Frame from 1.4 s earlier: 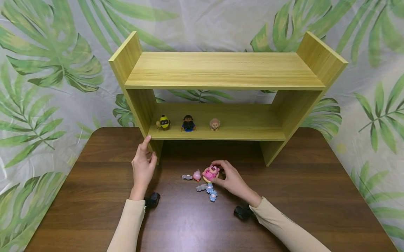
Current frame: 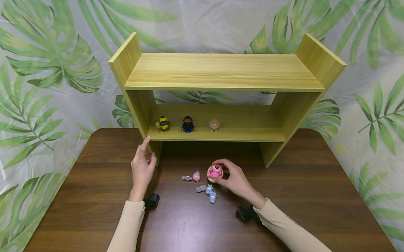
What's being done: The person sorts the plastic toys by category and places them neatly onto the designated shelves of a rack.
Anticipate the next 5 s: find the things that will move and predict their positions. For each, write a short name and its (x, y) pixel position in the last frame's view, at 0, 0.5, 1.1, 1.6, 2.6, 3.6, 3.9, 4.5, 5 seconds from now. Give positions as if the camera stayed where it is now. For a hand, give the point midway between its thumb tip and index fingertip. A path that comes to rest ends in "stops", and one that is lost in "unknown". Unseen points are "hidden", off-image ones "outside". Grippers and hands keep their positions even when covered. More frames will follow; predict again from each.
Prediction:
pink bear toy on yellow base: (215, 173) (216, 173) (217, 169) (221, 165) (231, 153) (239, 141) (240, 137) (242, 129) (243, 126)
right hand: (216, 171) (217, 171) (218, 168) (222, 164) (233, 153) (241, 140) (243, 136) (245, 129) (246, 124)

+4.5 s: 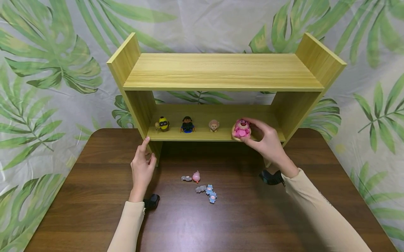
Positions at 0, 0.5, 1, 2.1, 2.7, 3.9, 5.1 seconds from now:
right hand: (244, 129) (245, 124) (244, 122) (245, 120) (250, 120) (241, 145) (219, 184)

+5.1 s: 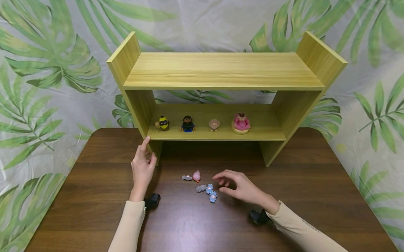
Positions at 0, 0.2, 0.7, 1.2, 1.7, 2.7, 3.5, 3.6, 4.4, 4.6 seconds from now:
small light blue figurine: (213, 197) (213, 197) (214, 198) (214, 198) (216, 198) (226, 177) (235, 163) (237, 162) (248, 148) (252, 144)
right hand: (219, 183) (218, 188) (216, 196) (216, 197) (217, 195) (226, 176) (236, 163) (238, 161) (249, 147) (253, 144)

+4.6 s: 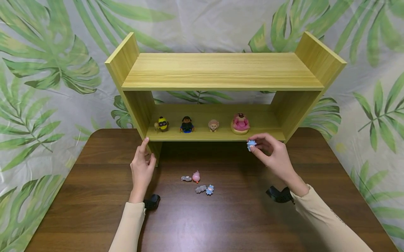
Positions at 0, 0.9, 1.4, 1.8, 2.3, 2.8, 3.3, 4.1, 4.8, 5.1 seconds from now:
small light blue figurine: (251, 145) (263, 131) (265, 127) stops
right hand: (253, 144) (264, 129) (265, 126) (265, 126) (266, 126) (269, 125) (259, 135) (234, 159) (222, 174) (217, 180)

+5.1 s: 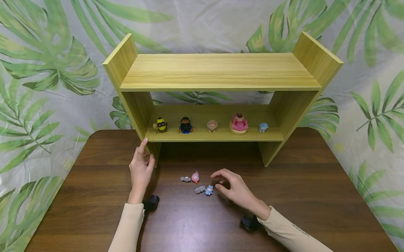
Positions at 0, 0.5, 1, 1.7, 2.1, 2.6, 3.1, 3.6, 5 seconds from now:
small light blue figurine: (209, 190) (209, 190) (209, 194) (209, 197) (210, 194) (212, 185) (214, 179) (214, 173) (215, 153)
right hand: (216, 180) (211, 187) (212, 191) (210, 196) (212, 194) (212, 185) (214, 178) (215, 173) (216, 153)

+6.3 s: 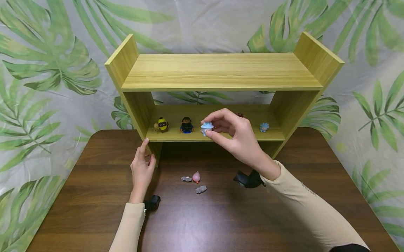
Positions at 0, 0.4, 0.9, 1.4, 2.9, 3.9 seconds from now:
small light blue figurine: (207, 128) (202, 122) (196, 113) (183, 97) (149, 67) (150, 70)
right hand: (209, 130) (204, 123) (197, 115) (184, 99) (150, 68) (152, 69)

